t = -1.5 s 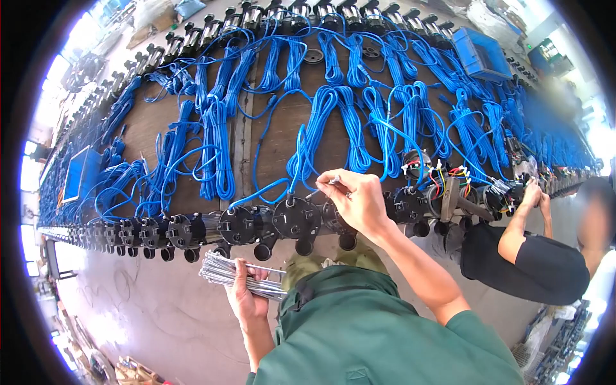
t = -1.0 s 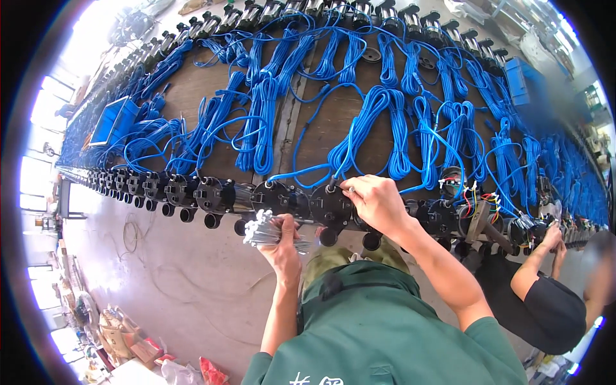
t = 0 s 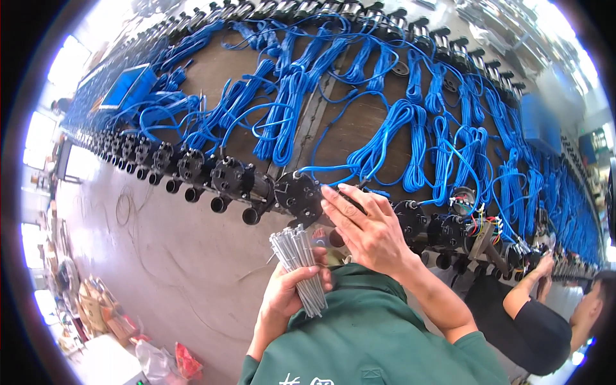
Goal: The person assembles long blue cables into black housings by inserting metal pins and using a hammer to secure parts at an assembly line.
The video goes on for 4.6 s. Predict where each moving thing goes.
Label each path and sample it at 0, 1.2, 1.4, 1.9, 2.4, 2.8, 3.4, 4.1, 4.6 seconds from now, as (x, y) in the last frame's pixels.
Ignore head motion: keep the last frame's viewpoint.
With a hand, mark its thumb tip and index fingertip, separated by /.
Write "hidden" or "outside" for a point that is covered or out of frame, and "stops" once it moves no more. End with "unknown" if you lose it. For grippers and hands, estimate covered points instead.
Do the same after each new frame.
bundle of long metal pins: (301, 269) (303, 257) (306, 254) (289, 257) (292, 255) (321, 258) (335, 264) (342, 268) (345, 270)
long metal pin: hidden (335, 241) (332, 238) (346, 184) (347, 180) hidden hidden hidden hidden
long metal pin: hidden hidden hidden (304, 234) (310, 230) (362, 236) (406, 196) (395, 208) (403, 198)
left hand: (313, 267)/(320, 250) (325, 256)/(329, 251) (330, 253)/(331, 249) (301, 247)/(305, 248) (306, 249)/(308, 249) (341, 268)/(341, 267) (349, 260)/(353, 251) (356, 265)/(359, 258) (358, 268)/(361, 264)
right hand: (343, 229)/(328, 202) (329, 226)/(334, 228) (327, 226)/(332, 229) (349, 182)/(353, 178) (344, 182)/(350, 179) (350, 251)/(358, 212) (411, 187)/(416, 185) (402, 197)/(403, 195) (413, 184)/(414, 183)

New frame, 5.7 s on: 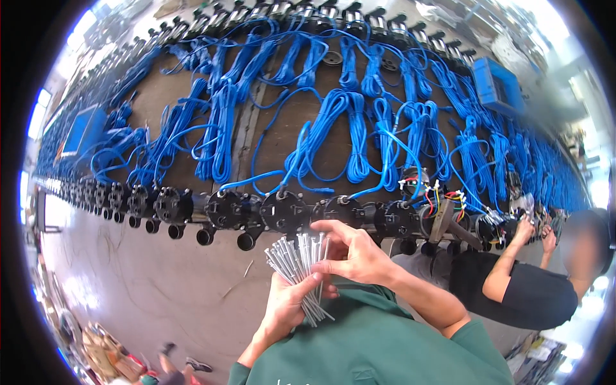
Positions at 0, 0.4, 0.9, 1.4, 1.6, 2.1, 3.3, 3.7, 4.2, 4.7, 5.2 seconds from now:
bundle of long metal pins: (300, 274) (301, 271) (285, 275) (291, 275) (294, 276) (295, 273) (294, 275) (282, 281) (295, 281) (310, 281) (331, 276)
long metal pin: hidden (365, 256) (372, 239) (379, 223) (372, 229) (372, 228) hidden hidden hidden hidden hidden
long metal pin: hidden hidden hidden hidden hidden hidden (339, 252) (332, 232) hidden hidden hidden
left hand: (318, 273)/(320, 261) (314, 264)/(320, 260) (283, 260)/(290, 262) (291, 263)/(296, 265) (294, 263)/(300, 263) (308, 268)/(308, 260) (311, 265)/(311, 261) (292, 279)/(293, 257) (309, 284)/(313, 258) (324, 287)/(331, 265) (346, 289)/(354, 280)
right hand: (314, 267)/(315, 228) (373, 231)/(372, 222) (377, 189)/(383, 185) (385, 214)/(388, 204) (379, 220)/(382, 214) (383, 216)/(386, 213) (346, 234)/(348, 234) (335, 232)/(340, 228) (305, 276)/(301, 228) (322, 266)/(316, 251) (363, 258)/(359, 245)

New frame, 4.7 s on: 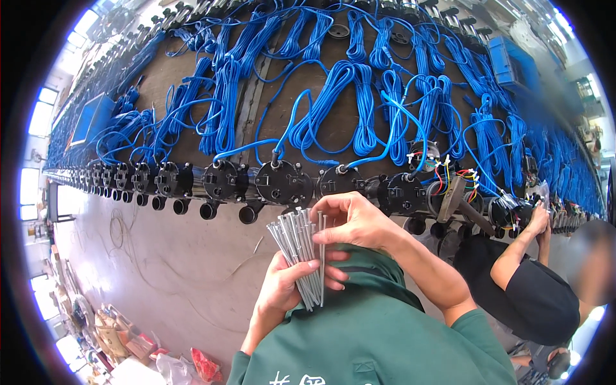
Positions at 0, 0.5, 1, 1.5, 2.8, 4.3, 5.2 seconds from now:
bundle of long metal pins: (302, 256) (323, 252) (335, 258) (321, 241) (327, 237) (337, 244) (349, 253)
long metal pin: hidden hidden (406, 244) (402, 210) (397, 209) hidden hidden
left hand: (316, 262)/(326, 239) (340, 266)/(350, 258) (345, 277)/(354, 276) (341, 256)/(341, 256) (338, 239)/(349, 232) (352, 251)/(357, 246) (369, 260)/(374, 254)
right hand: (315, 240)/(310, 223) (359, 234)/(356, 219) (440, 226)/(438, 224) (418, 216)/(421, 210) (409, 224)/(408, 206) (438, 213)/(444, 210) (385, 242)/(386, 228)

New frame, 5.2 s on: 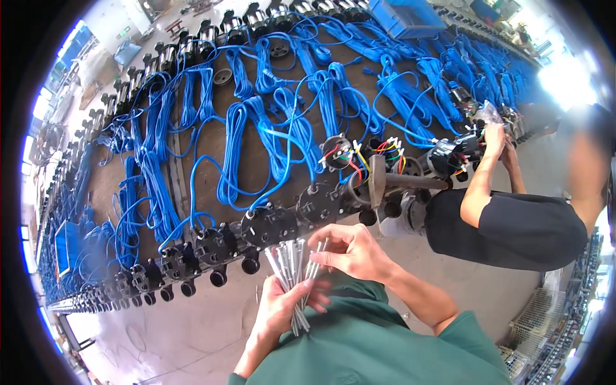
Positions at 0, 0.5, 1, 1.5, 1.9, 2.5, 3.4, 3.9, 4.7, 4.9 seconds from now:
bundle of long metal pins: (295, 279) (273, 286) (275, 279) (266, 276) (264, 278) (253, 141) (283, 146) (273, 145) stops
hammer with wooden handle: (390, 180) (390, 180) (390, 180) (390, 180) (390, 180) (390, 180) (390, 180) (389, 181) (370, 113) (364, 117)
black housing cap with wires: (337, 152) (337, 152) (337, 152) (337, 152) (337, 152) (337, 152) (337, 152) (337, 152) (326, 155) (332, 133)
long metal pin: (317, 265) (346, 164) hidden hidden hidden hidden hidden hidden hidden hidden
left hand: (310, 280)/(317, 271) (286, 283)/(294, 294) (289, 276)/(292, 283) (272, 272)/(280, 261) (275, 274)/(280, 265) (249, 152)/(240, 148) (283, 154)/(275, 135) (283, 122)/(272, 125) (342, 145)/(313, 144) (336, 131)/(314, 136)
right hand: (313, 259)/(311, 245) (353, 149)/(354, 144) (334, 183)/(326, 177) (311, 171)/(308, 167) (300, 180)/(300, 175) (315, 219)/(322, 200) (399, 212)/(403, 206) (406, 190)/(410, 174) (376, 109)/(378, 100) (357, 134)/(358, 131)

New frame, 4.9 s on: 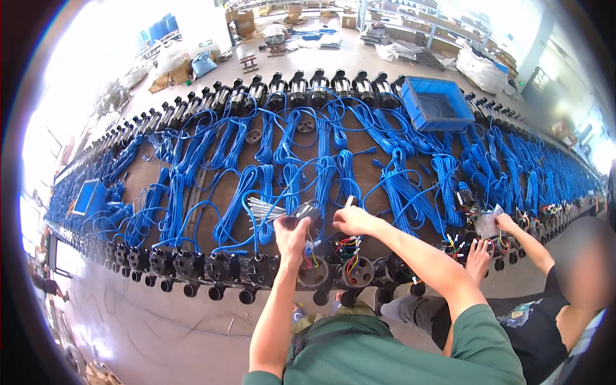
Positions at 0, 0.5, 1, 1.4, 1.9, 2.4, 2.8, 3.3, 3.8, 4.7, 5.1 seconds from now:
hammer with wooden handle: (350, 203) (350, 203) (350, 203) (350, 203) (350, 203) (350, 203) (350, 203) (350, 203) (350, 203) (350, 203) (318, 194)
black housing cap with wires: (303, 218) (319, 238) (319, 240) (325, 248) (330, 253) (334, 250) (327, 259) (310, 265) (312, 268) stops
left hand: (306, 217)/(291, 215) (310, 243)/(302, 240) (335, 259)/(334, 262) (333, 267)/(323, 264) (330, 269)/(300, 252) (337, 268)/(304, 249) (321, 270)/(307, 256) (320, 276)/(300, 254) (315, 268)/(308, 253) (313, 274)/(303, 258) (314, 273)/(307, 255)
right hand: (331, 223)/(337, 220) (319, 212)/(302, 218) (303, 214)/(301, 232) (310, 223)/(313, 236) (324, 225)/(322, 234) (331, 223)/(330, 232) (323, 233)/(325, 239) (308, 253)/(312, 252) (279, 203)/(282, 216) (376, 229)/(375, 210) (327, 191)/(322, 198)

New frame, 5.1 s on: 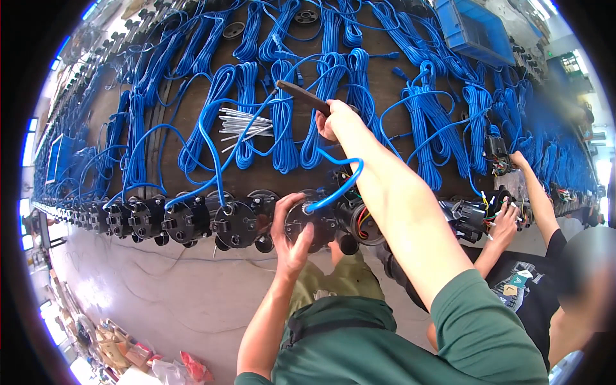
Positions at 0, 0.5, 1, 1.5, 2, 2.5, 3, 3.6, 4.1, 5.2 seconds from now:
hammer with wooden handle: (318, 104) (456, 106) (395, 263) (335, 279) (354, 243) (306, 242) (346, 245) (351, 281) (392, 263) (362, 255)
black housing cap with wires: (310, 224) (310, 223) (312, 223) (319, 222) (328, 221) (320, 218) (320, 218) (314, 219) (313, 217) (309, 230)
left hand: (312, 228)/(301, 197) (311, 228)/(300, 197) (314, 228)/(304, 198) (338, 244)/(309, 195) (340, 239)/(314, 194) (335, 241)/(311, 195) (334, 239)/(310, 194) (329, 238)/(306, 193) (319, 249)/(286, 217) (327, 246)/(317, 229)
right hand: (330, 101)/(322, 109) (430, 119)/(427, 124) (364, 275)/(375, 263) (329, 275)/(339, 253) (358, 246)/(373, 240) (318, 250)/(338, 240) (349, 260)/(367, 249) (339, 281)/(345, 266) (371, 276)/(372, 275) (370, 263)/(362, 275)

